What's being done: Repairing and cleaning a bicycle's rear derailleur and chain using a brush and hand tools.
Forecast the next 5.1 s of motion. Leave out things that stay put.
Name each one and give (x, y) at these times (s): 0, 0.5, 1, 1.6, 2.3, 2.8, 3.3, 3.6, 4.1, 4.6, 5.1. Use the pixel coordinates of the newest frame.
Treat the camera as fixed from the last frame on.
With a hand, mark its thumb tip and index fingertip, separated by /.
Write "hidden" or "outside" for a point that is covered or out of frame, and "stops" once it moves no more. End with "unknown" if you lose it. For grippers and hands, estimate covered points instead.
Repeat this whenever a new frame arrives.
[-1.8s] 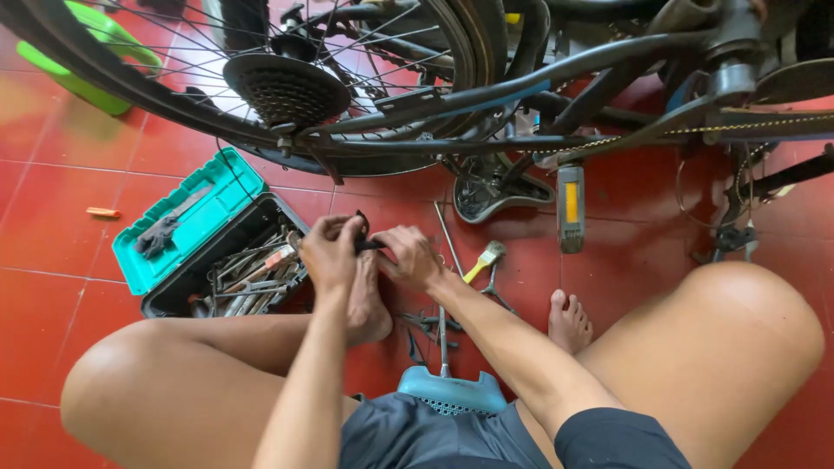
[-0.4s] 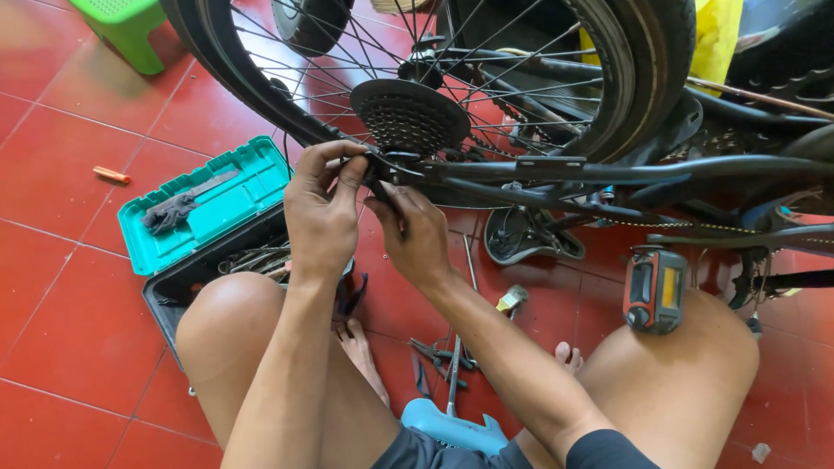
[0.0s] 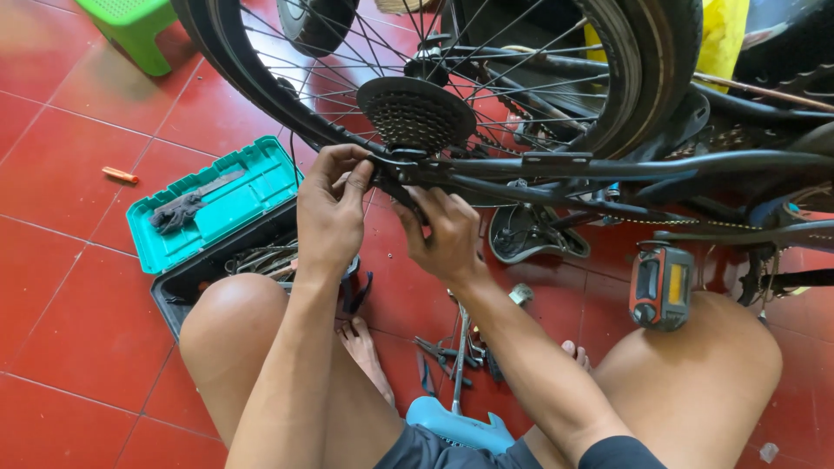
black rear derailleur: (397, 191) (413, 232) (456, 286) (453, 284) hidden hidden hidden hidden hidden hidden hidden
dark-handled pliers: (440, 354) (440, 354) (440, 354) (428, 347) (428, 255) (426, 244) (422, 240) (417, 238) (424, 240) stops
left hand: (366, 159)/(370, 150) (392, 169)/(386, 146) (409, 190)/(401, 171) (413, 171)/(398, 156) (411, 181)/(403, 174) (429, 172)/(419, 180) (418, 172)/(418, 173) (421, 173)/(419, 177) stops
right hand: (395, 203)/(404, 190) (413, 230)/(406, 222) (459, 311)/(457, 309) (431, 346)/(432, 344) (411, 259)/(406, 223) (403, 252)/(405, 219) (406, 252)/(402, 225) (398, 246)/(397, 215) (413, 242)/(408, 221) stops

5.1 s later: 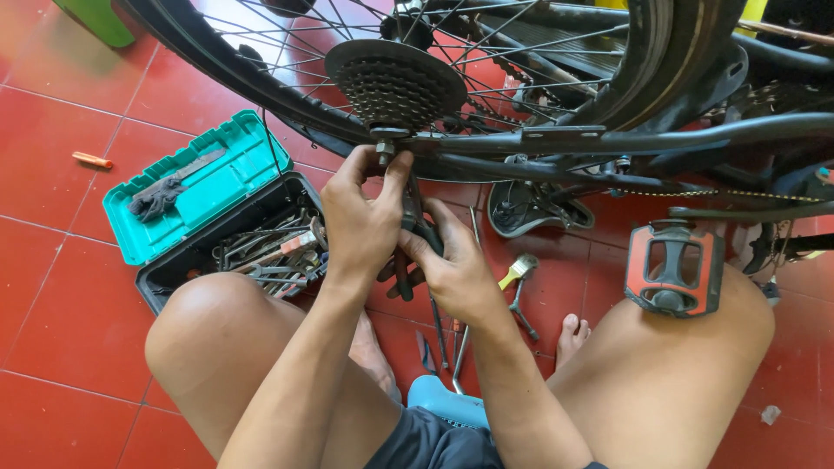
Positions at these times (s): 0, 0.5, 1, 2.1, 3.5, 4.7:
dark-handled pliers: (414, 221) (414, 223) (415, 222) (416, 222) (442, 217) (440, 217)
left hand: (407, 151)/(405, 157) (406, 152)/(402, 156) (406, 151)/(399, 154) (397, 156)/(407, 164) (403, 155)/(406, 177) (405, 151)/(407, 178)
right hand: (400, 229)/(392, 210) (402, 229)/(395, 213) (400, 229)/(395, 213) (400, 228)/(396, 208) (422, 231)/(424, 218) (420, 228)/(423, 220)

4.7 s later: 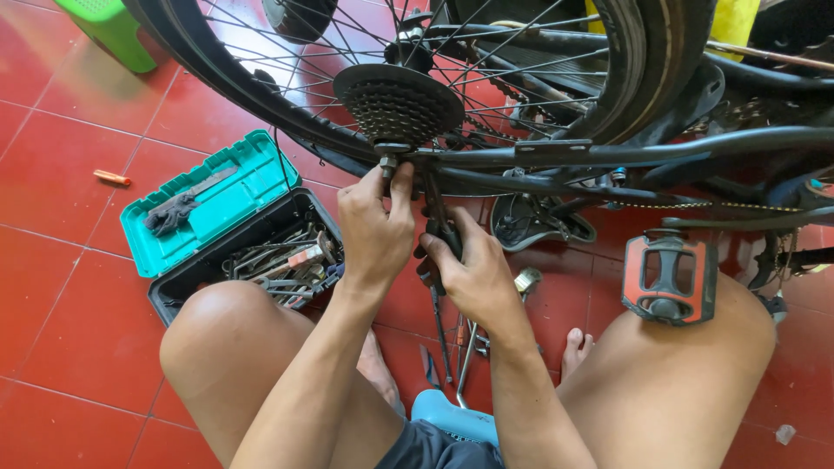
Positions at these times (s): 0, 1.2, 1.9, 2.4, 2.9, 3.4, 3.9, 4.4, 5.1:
dark-handled pliers: (439, 227) (431, 224) (431, 223) (434, 223) (434, 223) (433, 224) (439, 224) (413, 227) (416, 232)
left hand: (405, 165)/(408, 191) (400, 171)/(407, 189) (400, 171)/(404, 187) (412, 171)/(405, 186) (404, 168)/(409, 193) (403, 174)/(412, 194) (396, 196)/(398, 197) (382, 201)/(396, 204) (372, 192)/(374, 185)
right hand: (421, 237)/(424, 230) (408, 244)/(409, 220) (416, 240)/(413, 221) (415, 242)/(414, 222) (417, 241)/(412, 225) (412, 240)/(412, 222) (423, 235)/(419, 212) (390, 239)/(386, 219) (396, 240)/(386, 206)

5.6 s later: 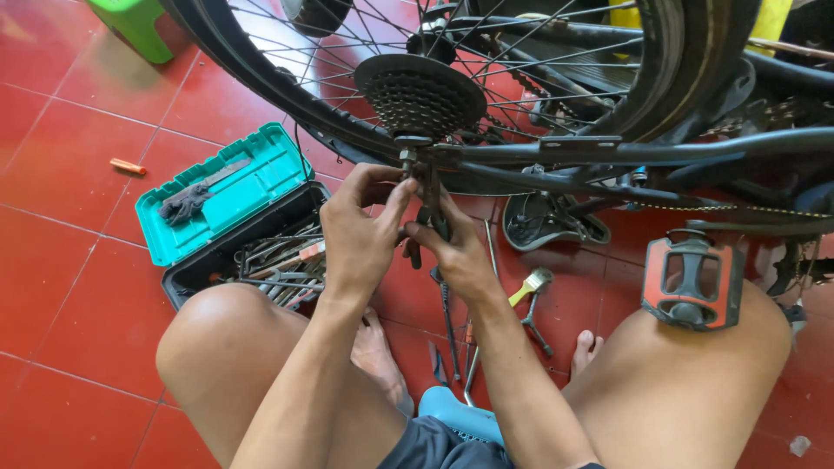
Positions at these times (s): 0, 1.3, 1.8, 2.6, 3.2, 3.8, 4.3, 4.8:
dark-handled pliers: (430, 215) (439, 217) (432, 223) (433, 218) (435, 214) (437, 212) (450, 217) (447, 230)
left hand: (413, 180)/(407, 170) (429, 175)/(415, 166) (432, 178)/(418, 164) (431, 171)/(415, 158) (440, 168)/(411, 153) (418, 161)/(354, 88) (434, 169)/(383, 142) (437, 171)/(404, 145)
right hand: (405, 223)/(407, 176) (415, 224)/(415, 186) (408, 228)/(415, 183) (411, 226)/(413, 182) (412, 222)/(415, 175) (413, 222)/(414, 171) (430, 223)/(426, 188) (422, 242)/(424, 250)

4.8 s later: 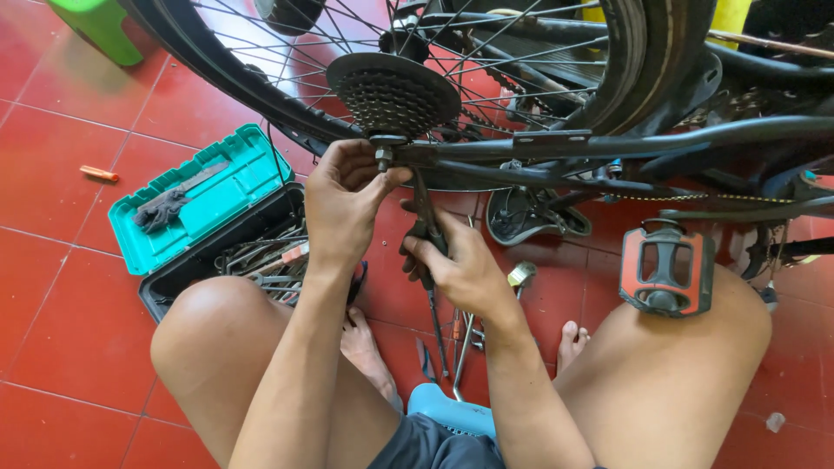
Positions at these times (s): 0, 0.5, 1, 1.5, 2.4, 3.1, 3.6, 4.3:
dark-handled pliers: hidden (426, 216) (333, 172) (294, 63) (315, 54) (320, 56) (334, 70) (328, 64)
left hand: (414, 168)/(381, 143) (399, 167)/(400, 153) (394, 168)/(377, 147) (388, 171)/(375, 152) (389, 166)/(378, 150) stops
right hand: (401, 239)/(403, 248) (409, 217)/(419, 214) (396, 175)/(406, 167) (398, 172)/(420, 162) (398, 166)/(408, 168) (392, 168)/(414, 167) (399, 155)/(404, 163) (389, 157)/(398, 158)

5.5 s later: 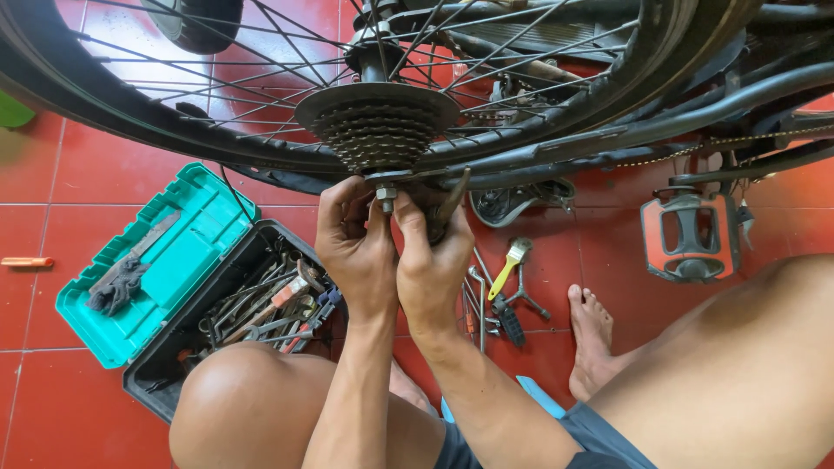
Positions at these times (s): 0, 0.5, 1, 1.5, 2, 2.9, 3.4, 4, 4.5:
dark-handled pliers: (446, 211) (447, 209) (462, 216) (510, 277) (541, 282) stops
silver offset ring wrench: hidden hidden hidden (464, 277) (464, 277) (490, 276) (513, 276) (677, 290) (677, 290)
left hand: (379, 194)/(363, 180) (378, 196)/(364, 181) (384, 195)/(375, 185) (435, 202)/(415, 209) (482, 230)/(457, 224) (831, 274)/(810, 263) outside/(734, 184) (731, 208)/(660, 205) (762, 193)/(715, 194)
right hand: (401, 184)/(400, 196) (402, 185)/(403, 199) (416, 212)/(416, 219) (498, 290)/(510, 275) (437, 315)/(438, 306) (464, 297)/(468, 276) (459, 292)/(463, 291) (528, 250)/(527, 245) (500, 262)/(507, 268)

